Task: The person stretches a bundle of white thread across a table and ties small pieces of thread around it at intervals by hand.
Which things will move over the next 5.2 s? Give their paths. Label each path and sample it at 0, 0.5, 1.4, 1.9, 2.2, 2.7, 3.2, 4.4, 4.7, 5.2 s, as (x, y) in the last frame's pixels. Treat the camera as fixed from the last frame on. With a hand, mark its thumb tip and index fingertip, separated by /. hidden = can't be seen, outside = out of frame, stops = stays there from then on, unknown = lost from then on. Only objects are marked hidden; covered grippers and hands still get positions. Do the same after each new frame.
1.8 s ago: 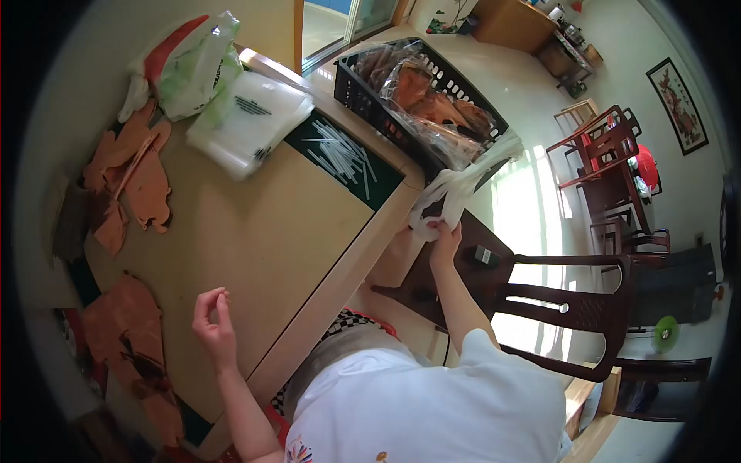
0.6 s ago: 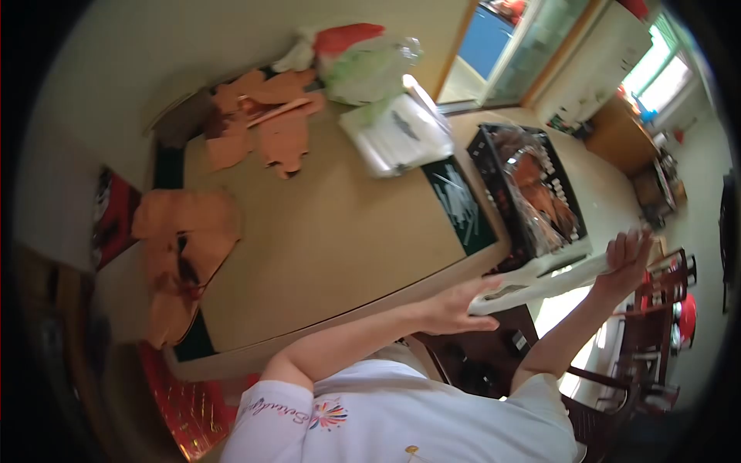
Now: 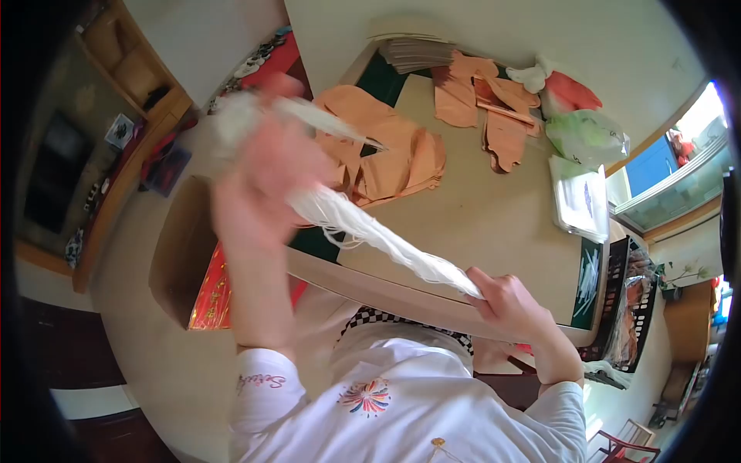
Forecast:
long bundle of white thread: (417, 260) (369, 244) (504, 280) (555, 302) (524, 301) (517, 318) (545, 302) (525, 287) (487, 257) (487, 257)
single strand of white thread: hidden hidden hidden hidden hidden hidden hidden (545, 287) (525, 269) (485, 251)
left hand: (253, 113)/(291, 76) (212, 155)/(213, 159) (402, 269)/(418, 242) (396, 253)/(399, 247) (399, 262)/(408, 252) (400, 260)/(408, 253) (397, 256)/(406, 249) (442, 259)/(452, 247) (501, 271)/(506, 268) (477, 254)/(483, 254)
right hand: (470, 301)/(468, 283) (429, 273)/(428, 262) (543, 348)/(549, 313) (633, 341)/(639, 334) (601, 366)/(627, 357) (589, 375)/(597, 377) (593, 326)/(594, 319) (559, 289)/(560, 287) (525, 261)/(526, 256) (482, 247)/(487, 243)

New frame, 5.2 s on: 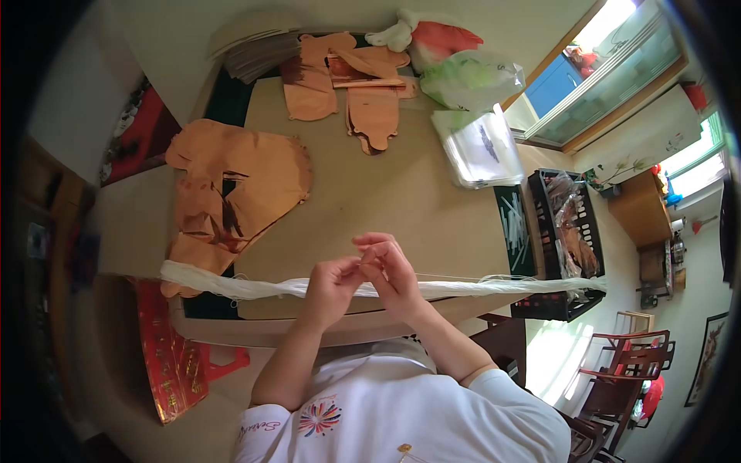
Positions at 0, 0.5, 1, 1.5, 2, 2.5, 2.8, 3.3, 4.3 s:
single strand of white thread: (370, 264) (354, 271) (480, 214) (386, 253) (383, 260) (386, 262) (344, 269) (347, 272) (381, 266)
left hand: (365, 268)/(372, 264) (327, 271)/(327, 251) (278, 288)/(280, 280) (381, 299)/(382, 267) (357, 275)/(362, 270) (365, 280)/(373, 273) (276, 291)/(284, 276) (237, 253)/(239, 234) (309, 304)/(320, 309)
right hand: (364, 263)/(367, 257) (362, 271)/(357, 268) (505, 219)/(503, 212) (381, 284)/(374, 280) (368, 295)/(362, 284) (381, 302)/(379, 296) (390, 270)/(389, 268) (445, 276)/(443, 275) (418, 262)/(410, 255)

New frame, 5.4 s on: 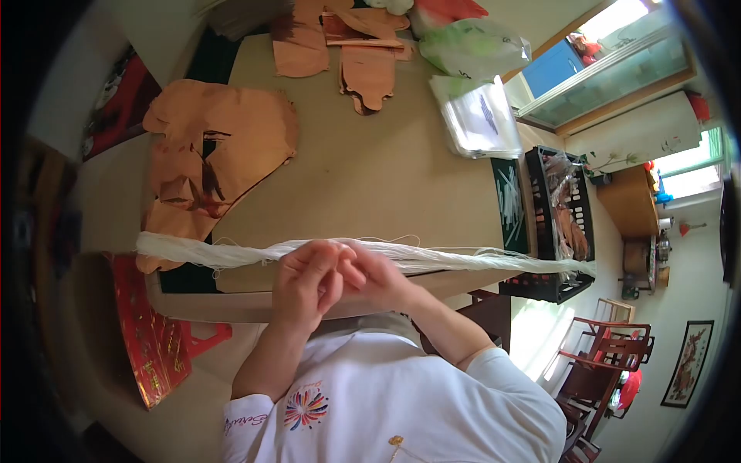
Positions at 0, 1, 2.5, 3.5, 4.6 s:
single strand of white thread: (342, 249) (360, 280) (341, 293) (353, 275) (358, 278)
left hand: (329, 251)/(345, 255) (340, 272)/(351, 275) (341, 304)/(352, 304) (353, 281)/(357, 286) (354, 276)/(362, 278)
right hand: (338, 273)/(327, 252) (359, 274)/(355, 266) (355, 298)/(349, 288) (379, 258)/(373, 252) (374, 286)/(371, 281)

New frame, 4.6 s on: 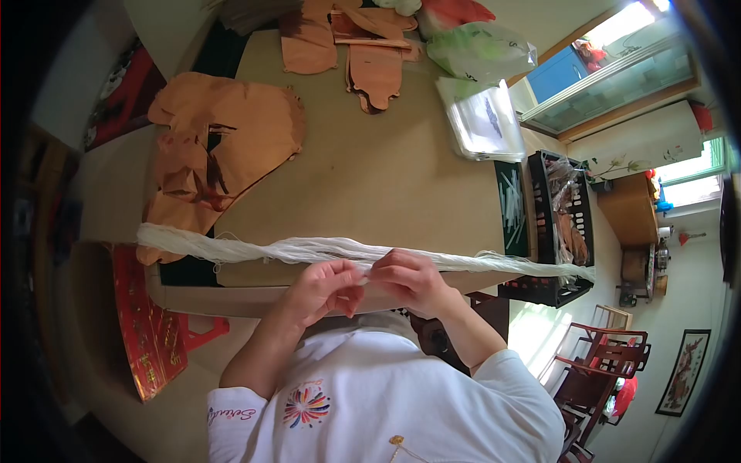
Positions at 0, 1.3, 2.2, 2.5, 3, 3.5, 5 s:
long bundle of white thread: (359, 252) (359, 252) (359, 252) (359, 252) (389, 249) (381, 248) (370, 251)
single strand of white thread: (362, 274) (359, 258) (471, 173) (480, 176) stops
left hand: (357, 273)/(365, 275) (349, 259)/(351, 255) (367, 251)/(368, 245) (339, 242)/(337, 240) (359, 266)/(365, 255) (358, 257)/(360, 252) (391, 263)/(391, 258)
right hand: (376, 283)/(374, 278) (363, 260)/(366, 259) (472, 174)/(473, 172) (482, 178)/(487, 172) (442, 255)/(442, 245) (404, 252)/(404, 244) (381, 274)/(381, 265)

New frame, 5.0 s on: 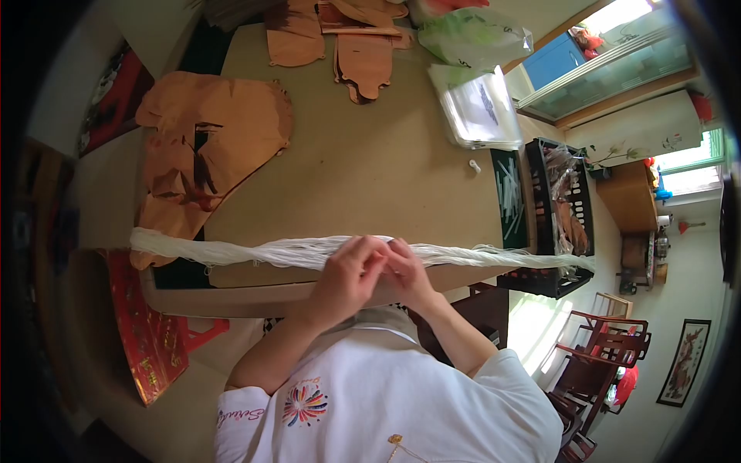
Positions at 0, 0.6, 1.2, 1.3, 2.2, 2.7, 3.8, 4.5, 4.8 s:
single strand of white thread: (386, 245) (386, 224) (359, 281) (355, 277) (352, 275) (343, 259) (338, 264) (346, 255) (355, 261)
left hand: (383, 260)/(383, 255) (369, 268)/(399, 237) (347, 331)/(354, 304) (337, 329)/(344, 305) (331, 285)/(353, 286) (337, 266)/(353, 258) (326, 253)/(340, 256) (345, 257)/(355, 262) (356, 265)/(369, 271)
right hand: (374, 271)/(374, 260) (371, 251)/(369, 259) (377, 269)/(375, 262) (368, 287)/(366, 281) (368, 293)/(359, 282) (365, 275)/(360, 272) (356, 279)/(354, 272) (369, 259)/(366, 255) (368, 254)/(369, 249)

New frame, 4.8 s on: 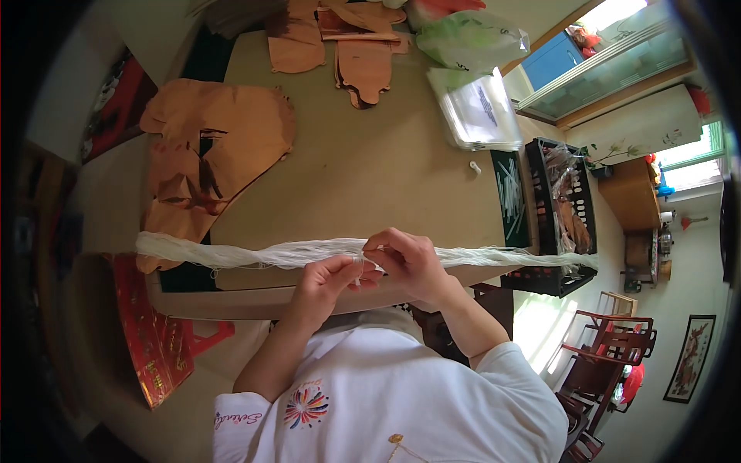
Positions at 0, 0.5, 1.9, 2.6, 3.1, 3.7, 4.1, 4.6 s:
single strand of white thread: (359, 262) (352, 255) (348, 251) (344, 250) (336, 253) (333, 257) (342, 252) (353, 267)
left hand: (360, 265)/(373, 271) (354, 257)/(365, 256) (342, 254)/(355, 261) (345, 263)/(358, 267) (347, 272)/(360, 268) (331, 264)/(348, 269) (346, 263)/(353, 261) (350, 277)/(346, 273)
right hand: (371, 254)/(373, 249) (371, 256)/(377, 252) (374, 228)/(377, 224) (374, 289)/(365, 276) (364, 298)/(360, 288) (362, 278)/(361, 272) (364, 275)/(360, 270) (370, 278)/(365, 266)

